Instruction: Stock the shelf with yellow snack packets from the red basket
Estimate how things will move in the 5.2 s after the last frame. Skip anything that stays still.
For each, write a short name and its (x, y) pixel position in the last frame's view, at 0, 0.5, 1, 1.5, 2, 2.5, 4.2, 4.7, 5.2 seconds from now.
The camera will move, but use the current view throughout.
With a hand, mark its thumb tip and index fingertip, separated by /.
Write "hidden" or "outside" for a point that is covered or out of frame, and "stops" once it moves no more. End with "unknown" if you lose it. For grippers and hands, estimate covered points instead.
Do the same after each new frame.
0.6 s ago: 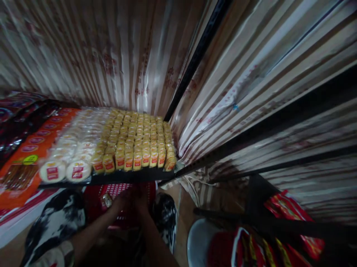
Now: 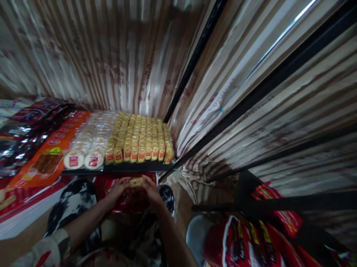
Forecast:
yellow snack packet: (136, 182) (141, 177) (147, 172) (157, 167) (163, 157) stops
left hand: (132, 183)/(131, 179) (137, 180)/(139, 180) (148, 177)/(147, 174) (158, 164)/(156, 158) (163, 156)/(164, 152) (162, 155)/(164, 150) unknown
right hand: (141, 180)/(140, 176) (143, 177)/(145, 171) (149, 173)/(150, 170) (158, 172)/(155, 170) (163, 172)/(164, 165) (161, 170)/(162, 158) (133, 198)/(132, 196) unknown

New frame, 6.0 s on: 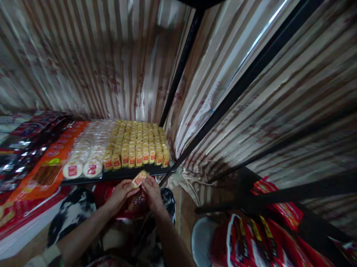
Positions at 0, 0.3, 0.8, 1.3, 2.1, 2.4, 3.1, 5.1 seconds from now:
yellow snack packet: (139, 179) (147, 179) (151, 171) (152, 160) (152, 157) stops
left hand: (135, 185)/(133, 183) (141, 180)/(139, 177) (151, 168)/(150, 165) (151, 161)/(151, 156) (152, 164)/(155, 162) stops
right hand: (143, 180)/(143, 177) (147, 180)/(148, 174) (154, 170)/(153, 164) (155, 174)/(153, 164) (155, 172)/(153, 161) (154, 169)/(154, 161) (154, 169)/(154, 160) unknown

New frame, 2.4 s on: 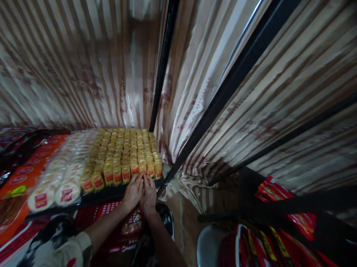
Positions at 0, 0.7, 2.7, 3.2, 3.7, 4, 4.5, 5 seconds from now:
yellow snack packet: hidden hidden hidden hidden hidden hidden (131, 190) (135, 175)

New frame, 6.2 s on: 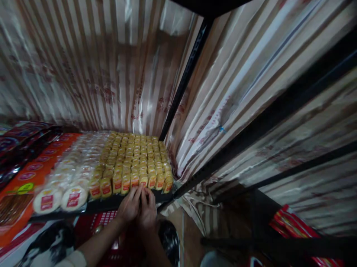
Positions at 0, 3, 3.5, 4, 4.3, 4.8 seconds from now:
yellow snack packet: hidden (123, 226) (122, 222) (129, 214) (141, 205) (156, 190)
left hand: (139, 200)/(144, 186) (115, 216)/(117, 212) (116, 229)/(117, 220) (122, 221)/(125, 205) (138, 211)/(140, 201) (153, 195)/(153, 188)
right hand: (140, 202)/(142, 187) (126, 230)/(124, 225) (128, 224)/(131, 216) (131, 218)/(132, 208) (147, 215)/(149, 202) (160, 209)/(156, 197)

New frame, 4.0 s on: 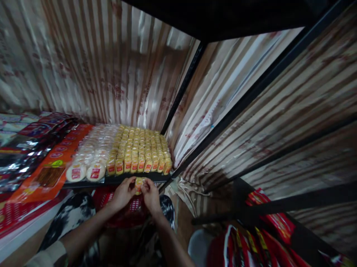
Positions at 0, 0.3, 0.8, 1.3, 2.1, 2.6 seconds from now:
yellow snack packet: (140, 184) (148, 179) (158, 170) (159, 168) (156, 167) (156, 166)
left hand: (135, 188)/(136, 179) (146, 182)/(147, 177) (157, 174)/(157, 169) (157, 172)/(157, 166) (155, 174)/(157, 167) (153, 175)/(155, 167)
right hand: (142, 186)/(142, 180) (154, 185)/(155, 178) (162, 183)/(160, 174) (162, 181)/(159, 171) (158, 179)/(158, 168) (157, 178)/(157, 168)

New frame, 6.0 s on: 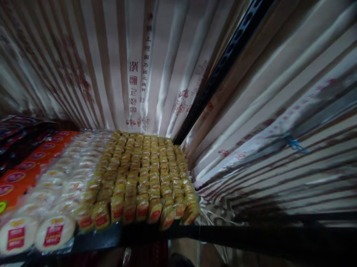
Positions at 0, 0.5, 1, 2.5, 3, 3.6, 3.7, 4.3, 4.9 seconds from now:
yellow snack packet: (155, 213) (155, 213) (155, 213) (155, 213) (155, 213) (155, 213) (155, 213) (155, 213) (157, 236)
yellow snack packet: hidden hidden outside outside (136, 241) (136, 246) (136, 243) (135, 239) (135, 239)

